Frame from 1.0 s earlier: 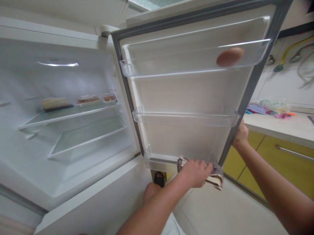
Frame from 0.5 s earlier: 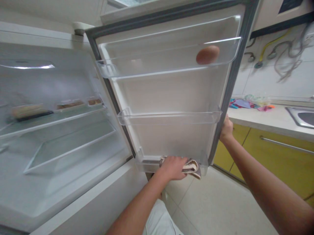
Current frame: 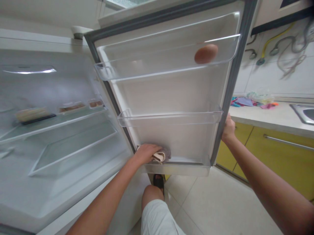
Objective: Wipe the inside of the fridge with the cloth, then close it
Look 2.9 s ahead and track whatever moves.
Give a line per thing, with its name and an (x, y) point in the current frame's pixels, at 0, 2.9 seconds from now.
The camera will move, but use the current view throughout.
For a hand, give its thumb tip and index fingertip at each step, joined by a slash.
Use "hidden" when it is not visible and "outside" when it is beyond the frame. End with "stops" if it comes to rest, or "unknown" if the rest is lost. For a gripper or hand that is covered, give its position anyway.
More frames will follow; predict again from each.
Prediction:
brown cloth with cream trim: (158, 155) (203, 181)
left hand: (155, 157)/(162, 150) (218, 193)/(201, 176)

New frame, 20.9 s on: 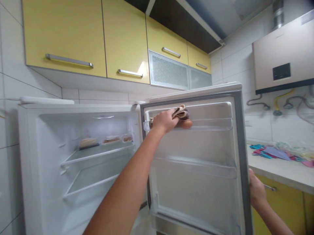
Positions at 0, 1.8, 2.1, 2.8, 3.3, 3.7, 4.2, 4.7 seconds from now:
brown cloth with cream trim: (178, 116) (120, 114) (108, 206) (121, 202) (124, 203) (92, 215) (107, 201) (103, 208)
brown egg: (185, 123) (211, 127) hidden hidden hidden hidden hidden hidden
left hand: (178, 117)/(177, 113) (111, 116)/(114, 113) (99, 198)/(106, 193) (106, 210)/(112, 205) (77, 234)/(82, 227) (57, 217)/(23, 222) (56, 217)/(33, 228) (57, 216)/(31, 228)

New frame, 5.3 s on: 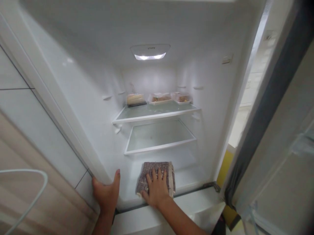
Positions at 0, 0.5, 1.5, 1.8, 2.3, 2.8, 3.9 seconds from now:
brown cloth with cream trim: (156, 179) (147, 159) (175, 156) (170, 172) (177, 146) (146, 153) (143, 187)
right hand: (139, 192)/(147, 174) (136, 165)/(139, 157) (166, 161)/(169, 152) (159, 187)/(162, 169) (167, 152)/(171, 147) (137, 160)/(139, 153) (127, 209)/(130, 190)

